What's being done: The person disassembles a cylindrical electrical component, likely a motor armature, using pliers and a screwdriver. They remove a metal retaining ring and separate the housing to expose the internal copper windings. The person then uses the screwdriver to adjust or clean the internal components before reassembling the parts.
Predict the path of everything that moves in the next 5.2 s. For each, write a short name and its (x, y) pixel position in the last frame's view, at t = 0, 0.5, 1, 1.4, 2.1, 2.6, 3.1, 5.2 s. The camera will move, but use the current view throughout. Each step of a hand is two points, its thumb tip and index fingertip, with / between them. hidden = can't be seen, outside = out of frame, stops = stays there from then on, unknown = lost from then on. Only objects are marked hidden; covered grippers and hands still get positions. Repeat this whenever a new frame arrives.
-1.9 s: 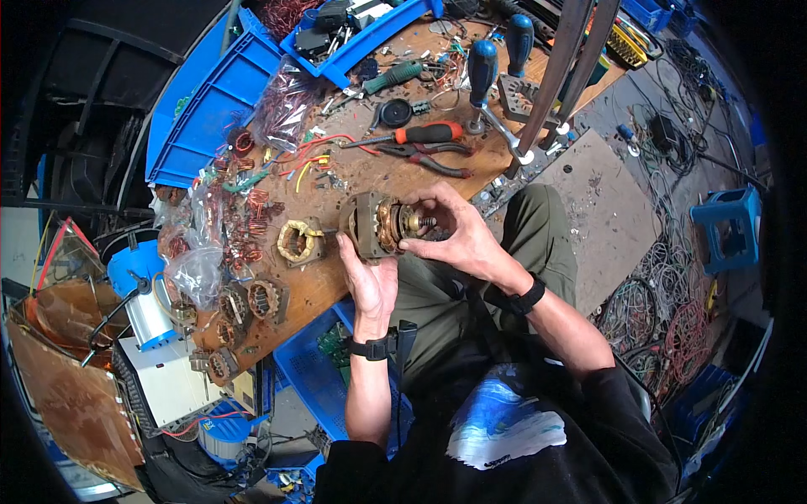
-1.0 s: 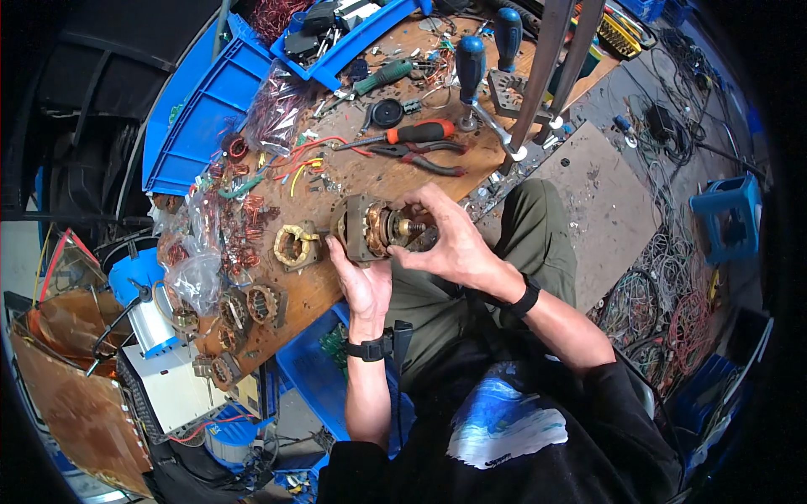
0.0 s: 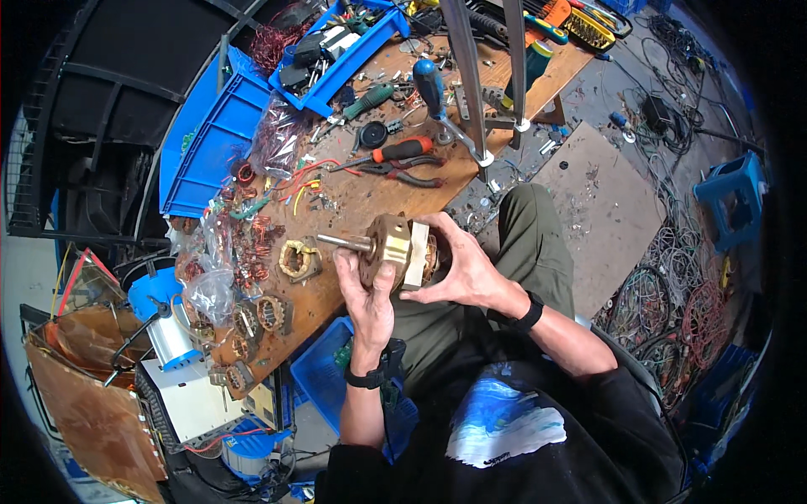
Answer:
electric motor with brass end cap and shaft: (401, 252) (419, 259) (422, 260) (412, 257) (415, 268) (413, 266) (417, 255) (380, 220)
left hand: (385, 262)/(355, 233) (436, 282)/(375, 228) (422, 270)/(352, 231) (381, 251)/(347, 217) (378, 262)/(354, 220) (364, 248)/(368, 225) (376, 236)/(368, 214) (354, 193)/(354, 181)
right hand: (407, 299)/(411, 222) (422, 305)/(435, 225) (436, 307)/(450, 233) (423, 304)/(440, 228) (441, 278)/(433, 251) (431, 270)/(445, 243) (457, 221)/(414, 274) (440, 188)/(430, 162)

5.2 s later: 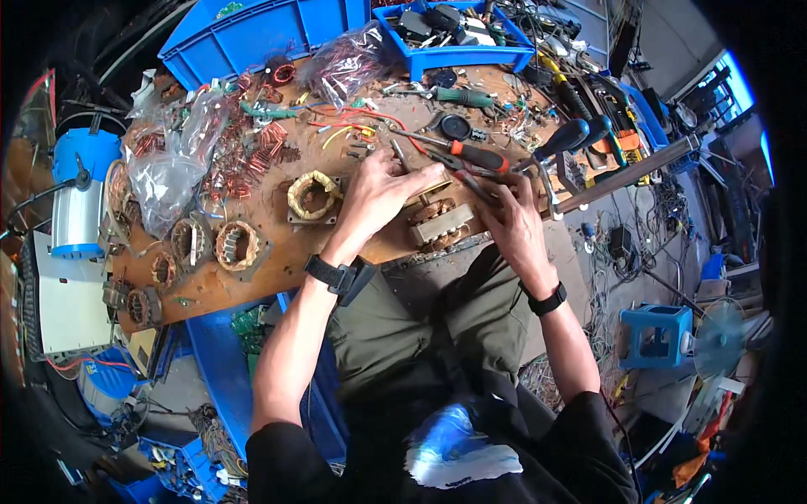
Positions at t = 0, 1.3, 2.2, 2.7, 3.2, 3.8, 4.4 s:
red and black long-nose pliers: (472, 179) (492, 215) (455, 215) (455, 226) (468, 209) (458, 210) (457, 226)
left hand: (444, 170)/(417, 155) (440, 171)/(417, 150) (434, 171)/(416, 155) (433, 167)/(388, 135) (424, 178)/(423, 160) (417, 187)/(410, 159) (486, 263)/(428, 194)
right hand: (484, 211)/(492, 185) (538, 215)/(536, 200) (480, 243)/(463, 213) (453, 263)/(452, 222) (477, 216)/(460, 194) (471, 206)/(453, 190) (467, 237)/(458, 217)

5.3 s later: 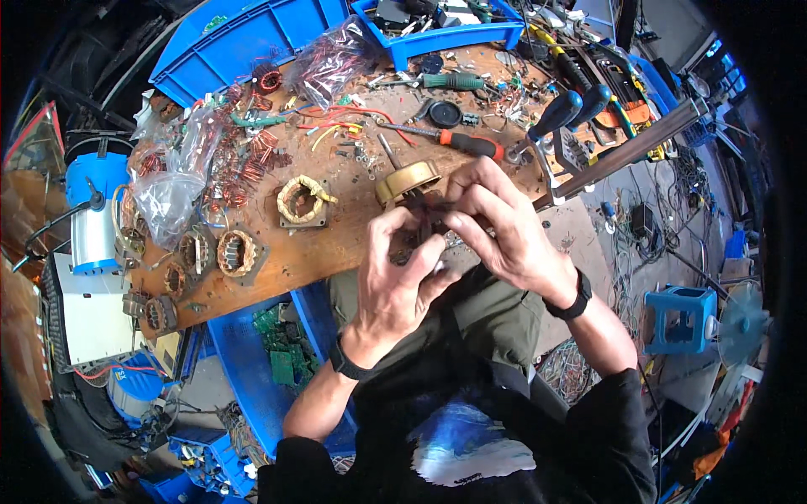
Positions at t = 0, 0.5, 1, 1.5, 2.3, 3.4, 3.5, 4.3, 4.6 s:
red and black long-nose pliers: (435, 223) (427, 223) (422, 223) (418, 213) (413, 215) (488, 188) (493, 186) (472, 181) (460, 191)
left hand: (462, 273)/(442, 233) (439, 275)/(417, 249) (441, 270)/(422, 247) (441, 256)/(419, 236) (429, 269)/(415, 248) (414, 176)/(424, 156) (416, 175)/(425, 156) (425, 170)/(426, 155) (423, 163)/(415, 155)
right hand: (444, 223)/(460, 215) (461, 225)/(474, 229) (427, 261)/(447, 249) (424, 242)/(442, 245) (457, 228)/(455, 247) (462, 212)/(473, 185) (466, 209)/(480, 181) (481, 195)/(490, 163) (480, 201)/(492, 177)

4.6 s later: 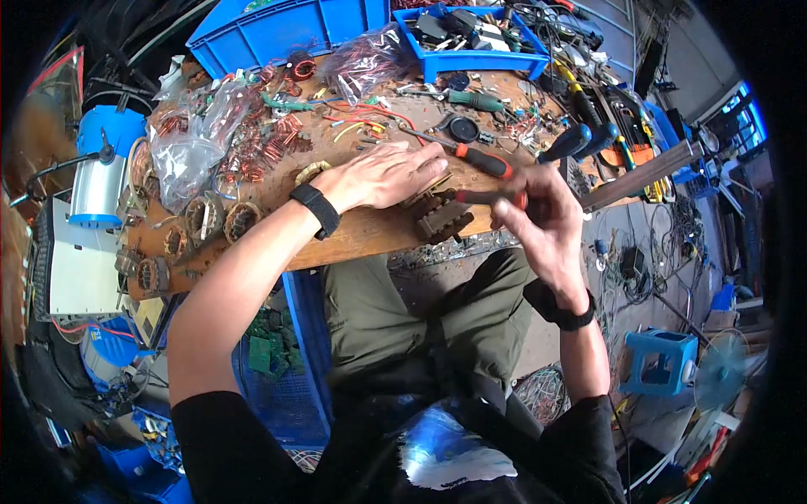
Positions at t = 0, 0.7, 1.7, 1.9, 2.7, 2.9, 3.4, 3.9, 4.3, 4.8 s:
red and black long-nose pliers: (473, 197) (475, 175) (462, 175) (476, 174) (465, 179) (464, 178) (465, 176) (463, 177) (511, 177) (482, 186)
left hand: (439, 171)/(431, 163) (422, 175)/(421, 168) (410, 180)/(434, 159) (407, 176)/(429, 157) (428, 174)/(421, 168) (428, 175)/(418, 172) (429, 171)/(421, 169) (431, 173)/(409, 173) (418, 173)/(426, 163) (425, 174)/(438, 159)
right hand: (490, 208)/(503, 189) (500, 151)/(497, 155) (486, 131)/(484, 147) (506, 130)/(500, 145) (491, 137)/(487, 151) (495, 137)/(489, 151) (485, 137)/(484, 149) (485, 135)/(485, 146) (553, 157)/(552, 156) (514, 171)/(512, 167)

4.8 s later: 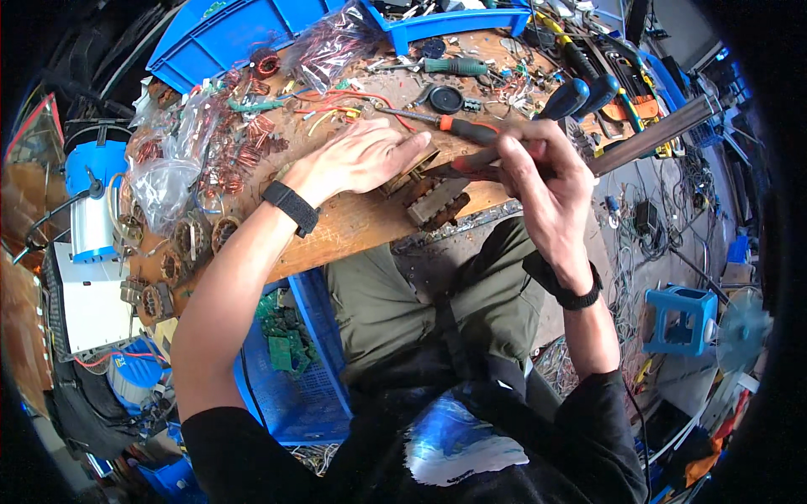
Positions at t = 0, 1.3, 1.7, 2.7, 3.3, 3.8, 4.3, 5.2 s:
red and black long-nose pliers: (467, 166) (456, 154) (457, 149) (465, 167) (443, 161) (453, 160) (445, 173) (448, 163)
left hand: (409, 155)/(422, 136) (420, 153)/(402, 153) (421, 151)/(393, 159) (416, 151)/(407, 151) (416, 152)/(416, 146) (418, 155)/(416, 150) (417, 152)/(408, 151) (426, 147)/(412, 155)
right hand: (502, 145)/(501, 139) (486, 104)/(484, 123) (481, 102)/(481, 121) (504, 116)/(498, 121) (463, 125)/(471, 129) (474, 121)/(479, 130) (471, 116)/(473, 126) (469, 111)/(470, 123)

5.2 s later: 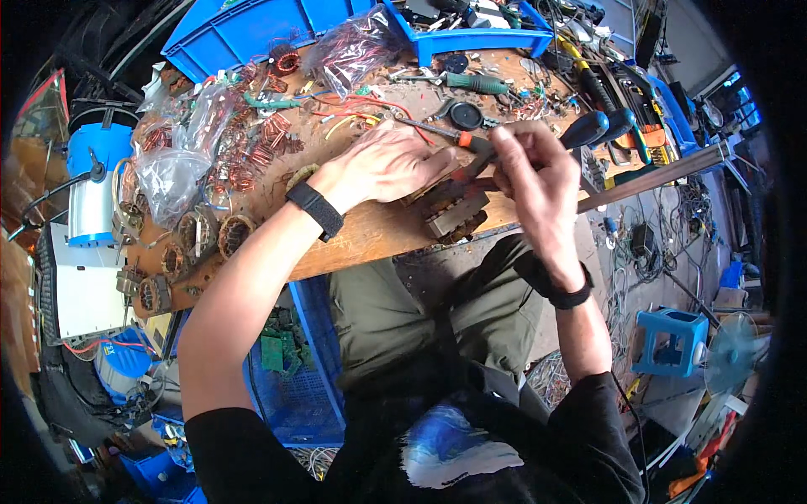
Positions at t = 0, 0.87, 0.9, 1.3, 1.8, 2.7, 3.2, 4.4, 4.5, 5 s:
electric motor with brass end cap and shaft: (448, 202) (452, 198) (448, 199) (443, 200) (432, 201) (429, 203) (431, 204) (430, 204) (435, 205) (438, 204)
red and black long-nose pliers: (469, 180) (473, 176) (482, 177) (551, 221) (534, 203) (489, 176) (488, 181) (486, 171) stops
left hand: (445, 160)/(428, 167) (446, 162)/(419, 166) (443, 163)/(417, 165) (425, 161)/(419, 157) (425, 161)/(417, 155) (416, 164)/(423, 155) (429, 160)/(423, 155) (408, 168)/(409, 159) (412, 174)/(417, 157) (411, 167)/(416, 151)
right hand: (495, 131)/(493, 142) (512, 132)/(513, 135) (518, 135)/(517, 138) (610, 203)/(606, 200) (569, 208)/(568, 204) (518, 159)/(507, 158) (512, 167)/(501, 165) (530, 138)/(520, 131) stops

